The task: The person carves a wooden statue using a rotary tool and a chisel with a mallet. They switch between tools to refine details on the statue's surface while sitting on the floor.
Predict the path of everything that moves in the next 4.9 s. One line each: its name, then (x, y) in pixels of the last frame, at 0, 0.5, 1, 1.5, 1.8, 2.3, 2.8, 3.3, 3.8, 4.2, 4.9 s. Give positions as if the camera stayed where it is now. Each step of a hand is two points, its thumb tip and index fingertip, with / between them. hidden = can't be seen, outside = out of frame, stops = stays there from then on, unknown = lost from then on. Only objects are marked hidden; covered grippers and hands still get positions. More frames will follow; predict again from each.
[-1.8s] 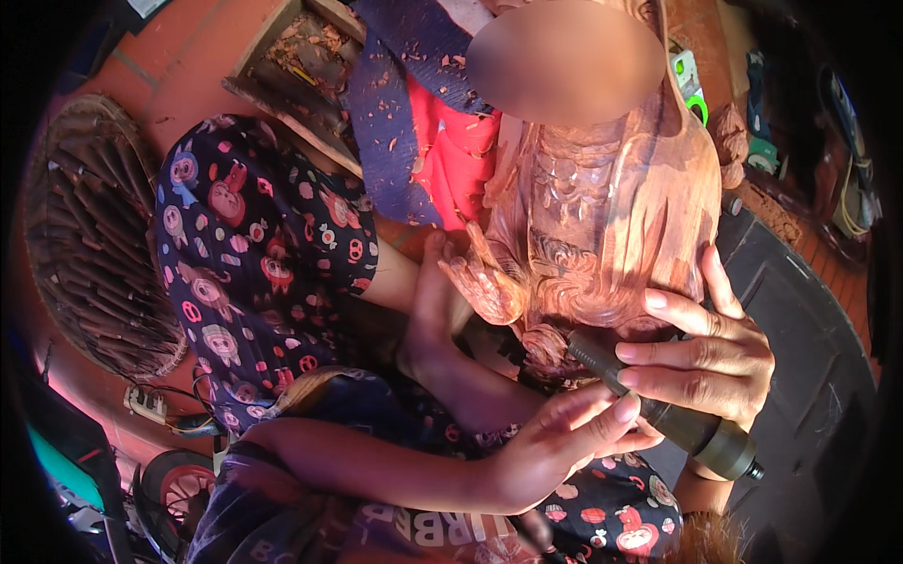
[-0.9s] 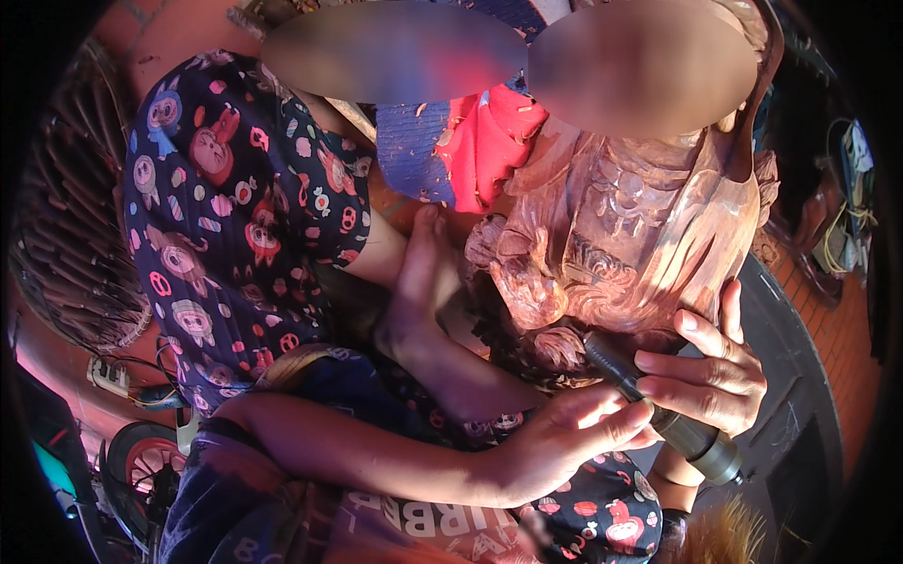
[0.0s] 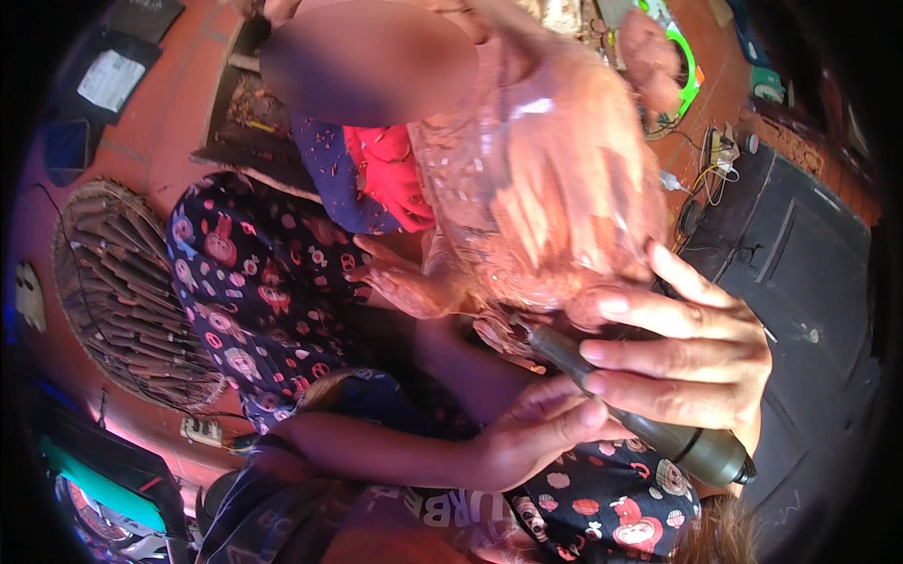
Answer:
dark green rotary carving tool: (638, 405) (630, 397) (624, 395) (629, 390) (634, 383) (630, 375) (641, 381) (641, 399) (636, 395) (633, 390) (638, 378)
left hand: (585, 408)/(632, 385) (571, 393)/(609, 309) (569, 384)/(618, 390) (600, 384)/(624, 419) (610, 391)/(638, 413) (612, 386)/(643, 402) (611, 390)/(658, 395) (620, 404)/(615, 443) (614, 402)/(608, 442) (620, 398)/(610, 438) (624, 389)/(639, 415)
right hand: (622, 414)/(611, 390) (602, 387)/(581, 356) (601, 385)/(587, 359) (609, 394)/(611, 364) (622, 396)/(610, 359) (626, 384)/(617, 360) (645, 388)/(643, 373) (655, 394)/(626, 386) (657, 397)/(634, 387) (641, 394)/(629, 381) (629, 373)/(617, 365)

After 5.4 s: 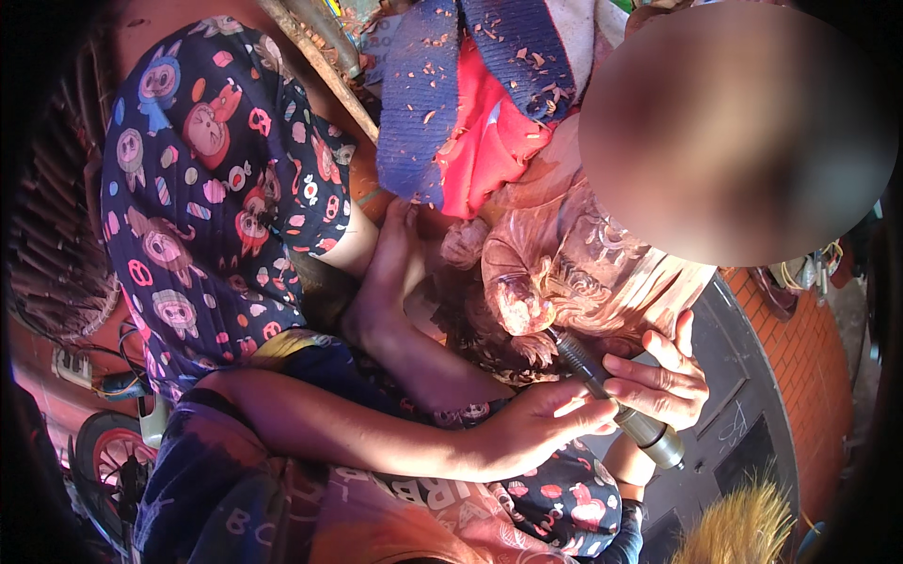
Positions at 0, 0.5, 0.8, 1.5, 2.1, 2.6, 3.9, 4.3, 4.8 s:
left hand: (604, 408)/(618, 410) (605, 408)/(615, 417) (605, 407)/(611, 416) (600, 407)/(604, 413) (599, 412)/(607, 415) (599, 410)/(611, 409) (607, 412)/(634, 395) stops

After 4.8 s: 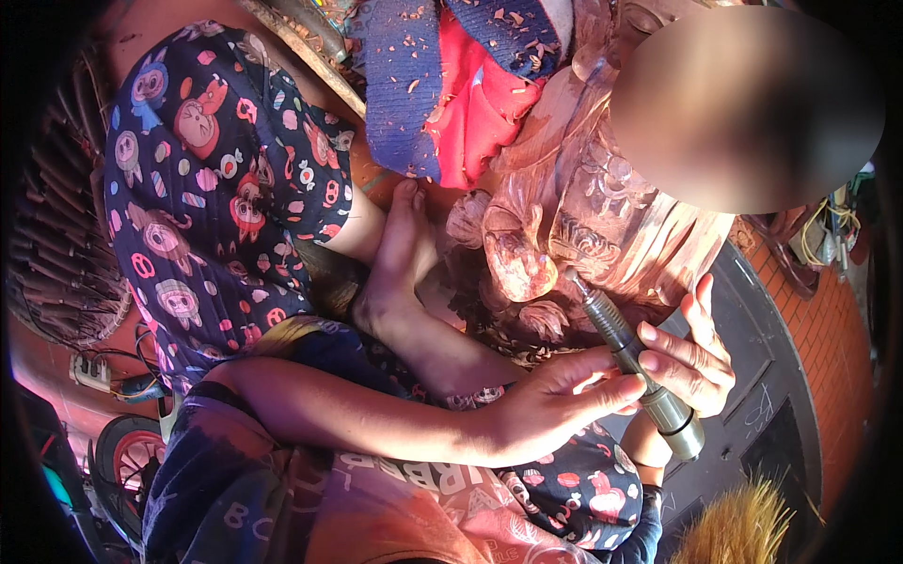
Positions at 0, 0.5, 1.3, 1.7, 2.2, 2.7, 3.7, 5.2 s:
dark green rotary carving tool: (641, 372) (639, 376) (636, 379) (635, 376) (627, 385) (623, 381) (691, 405) (625, 400)
left hand: (626, 388)/(652, 375) (620, 388)/(646, 378) (611, 389)/(637, 380) (613, 387)/(641, 374) (602, 390)/(619, 395) (614, 391)/(618, 406) (613, 468)/(653, 391) (605, 395)/(610, 420)
right hand: (637, 381)/(642, 360) (634, 383)/(639, 358) (628, 385)/(628, 358) (632, 382)/(629, 358) (618, 378)/(612, 361) (626, 380)/(617, 369) (660, 437)/(695, 409) (615, 393)/(614, 377)

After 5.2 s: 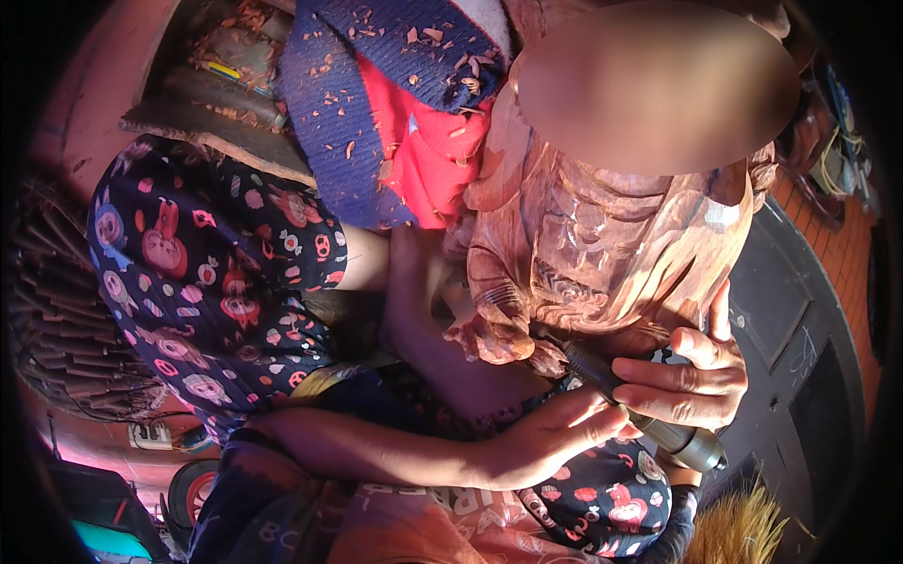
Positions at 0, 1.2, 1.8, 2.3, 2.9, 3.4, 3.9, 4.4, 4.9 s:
dark green rotary carving tool: (642, 406) (650, 376) (645, 383) (645, 384) (644, 380) (642, 385) (642, 389) (634, 393) (632, 392)
left hand: (620, 406)/(633, 419) (624, 375)/(653, 369) (623, 381)/(656, 361) (622, 380)/(648, 378) (620, 384)/(650, 368) (613, 387)/(638, 380) (615, 397)/(633, 397) (615, 401)/(627, 414) (610, 400)/(627, 406)
right hand: (630, 402)/(627, 388) (643, 387)/(636, 356) (632, 387)/(636, 358) (633, 396)/(635, 361) (634, 401)/(638, 364) (627, 397)/(630, 370) (631, 388)/(626, 378) (637, 398)/(628, 390) (624, 395)/(623, 384)

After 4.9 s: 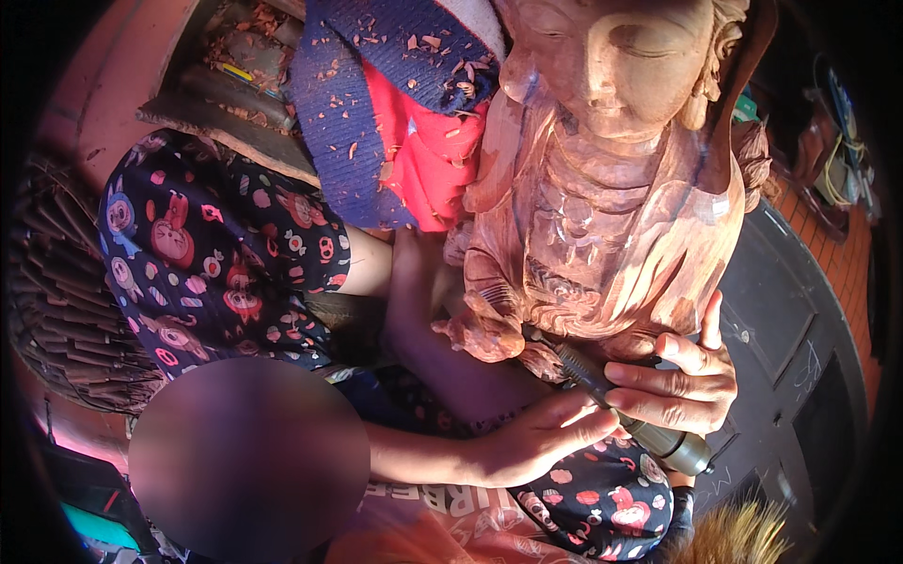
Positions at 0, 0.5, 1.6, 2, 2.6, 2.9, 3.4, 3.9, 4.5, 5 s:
dark green rotary carving tool: (632, 407) (637, 406) (648, 396) (651, 442) (694, 412) (677, 407) (654, 393) (645, 404) (651, 404) (656, 401)
left hand: (609, 415)/(627, 423) (616, 415)/(634, 423) (632, 411)/(662, 397) (652, 475)/(676, 434) (642, 456)/(671, 413) (627, 433)/(656, 385) (605, 391)/(636, 334) (613, 398)/(635, 331) (615, 401)/(652, 357) (633, 405)/(668, 373)
right hand: (624, 410)/(623, 399) (631, 413)/(627, 396) (641, 409)/(645, 381) (634, 446)/(650, 439) (658, 435)/(686, 383) (642, 413)/(672, 377) (640, 400)/(636, 372) (629, 391)/(618, 377) (640, 395)/(630, 375) (635, 405)/(633, 377)

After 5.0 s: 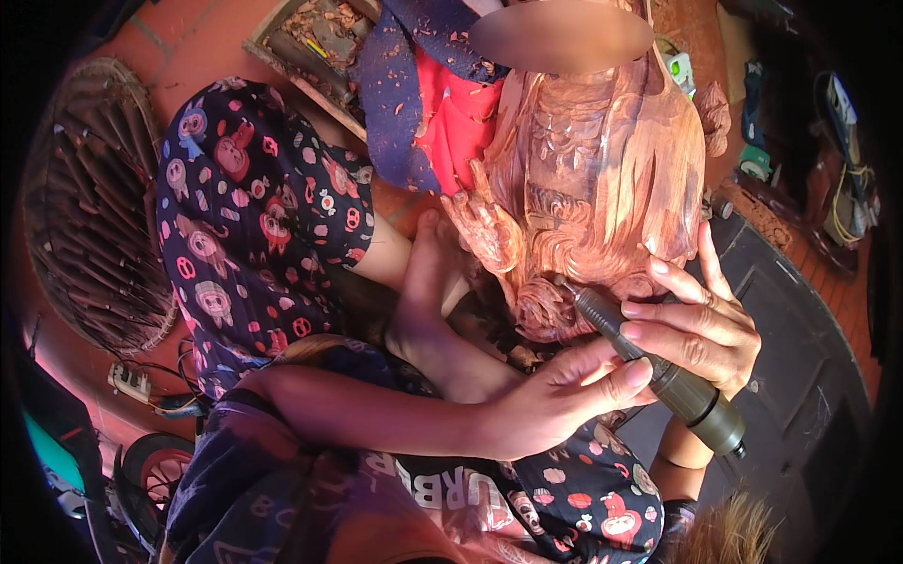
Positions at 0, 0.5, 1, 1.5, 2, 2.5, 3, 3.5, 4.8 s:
right hand: (636, 364)/(632, 332) (634, 367)/(629, 332) (632, 369)/(630, 327) (640, 373)/(634, 325) (638, 370)/(641, 320) (639, 369)/(644, 317) (639, 367)/(641, 313) (632, 378)/(639, 317) (633, 372)/(634, 322)

